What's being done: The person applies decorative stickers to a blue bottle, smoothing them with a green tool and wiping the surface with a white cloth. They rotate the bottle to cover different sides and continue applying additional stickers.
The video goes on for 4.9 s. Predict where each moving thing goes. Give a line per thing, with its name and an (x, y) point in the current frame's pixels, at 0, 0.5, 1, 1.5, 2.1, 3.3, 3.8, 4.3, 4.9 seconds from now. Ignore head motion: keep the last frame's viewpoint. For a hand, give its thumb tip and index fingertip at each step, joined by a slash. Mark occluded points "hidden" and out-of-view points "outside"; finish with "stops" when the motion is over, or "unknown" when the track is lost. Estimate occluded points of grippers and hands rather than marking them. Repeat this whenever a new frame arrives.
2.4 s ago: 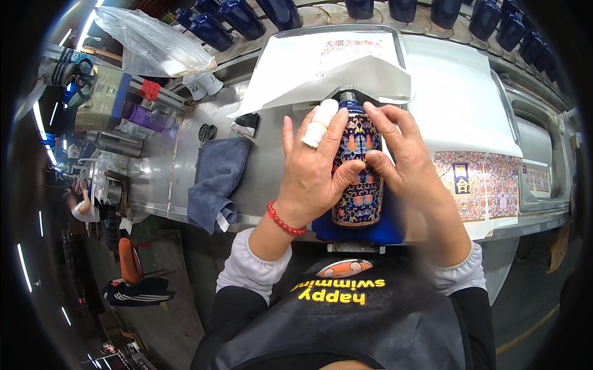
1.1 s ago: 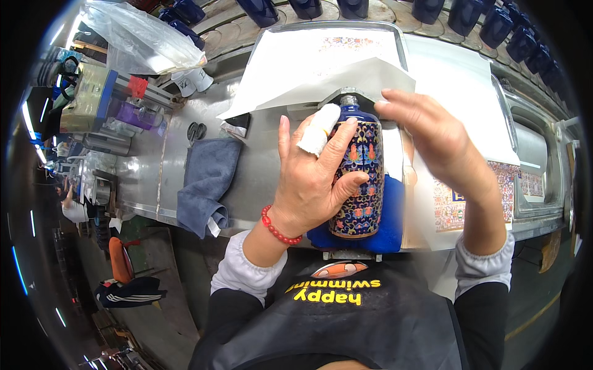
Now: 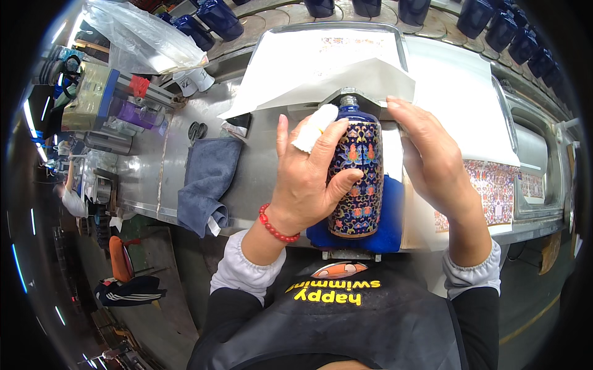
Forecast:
green scraper tool: hidden (374, 150) (382, 143) (391, 132) (391, 131) hidden hidden hidden hidden
left hand: (364, 175)/(342, 121) (354, 166)/(338, 123) (358, 165)/(344, 124) (363, 162)/(351, 122) unknown
right hand: (409, 146)/(390, 112) (389, 168)/(376, 149) (392, 157)/(381, 136) (392, 151)/(370, 123) (394, 148)/(368, 120) (392, 161)/(370, 125) (383, 159)/(370, 124) (388, 165)/(371, 127) (388, 159)/(368, 122)

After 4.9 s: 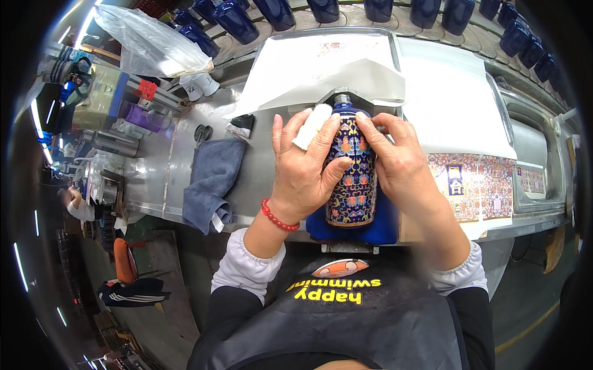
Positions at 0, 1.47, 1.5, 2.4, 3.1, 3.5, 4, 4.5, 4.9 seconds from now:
green scraper tool: hidden hidden hidden hidden hidden hidden hidden (396, 207) (349, 133)
left hand: (354, 165)/(336, 119) (366, 202)/(340, 127) (367, 203)/(341, 127) (364, 236)/(338, 156) (363, 249)/(348, 189) unknown
right hand: (381, 153)/(360, 118) (382, 172)/(367, 135) (381, 173)/(366, 135) (384, 199)/(371, 159) (382, 222)/(364, 191) (381, 229)/(361, 206) (381, 233)/(358, 215) (397, 213)/(391, 195) (349, 146)/(340, 125)

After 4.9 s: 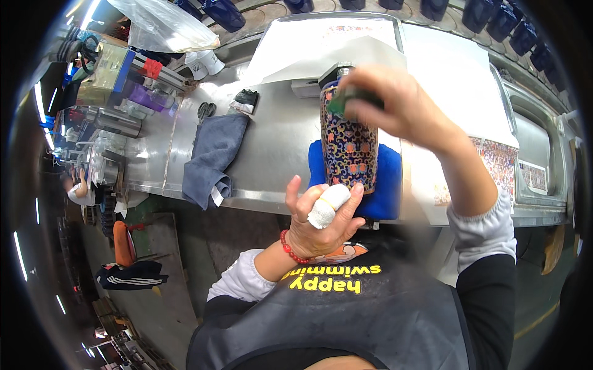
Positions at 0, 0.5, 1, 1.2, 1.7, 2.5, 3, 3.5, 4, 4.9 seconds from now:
green scraper tool: (350, 102) (396, 118) (397, 111) (398, 108) (399, 100) (379, 108) (404, 137) (381, 144) (358, 205) (358, 224)
left hand: (364, 220)/(358, 188) (369, 196)/(340, 113) (374, 189)/(341, 111) (378, 189)/(347, 109) (391, 190)/(380, 114) (356, 195)/(323, 142) (349, 184)/(371, 153) (351, 194)/(324, 142) (354, 194)/(323, 137) (341, 186)/(321, 126)
right hand: (350, 114)/(341, 93) (392, 124)/(395, 103) (379, 151)/(368, 113) (377, 150)/(368, 113) (399, 109)/(397, 88) (365, 143)/(360, 127) (404, 142)/(403, 127) (376, 168)/(371, 151) (366, 189)/(354, 178) (378, 225)/(367, 215)

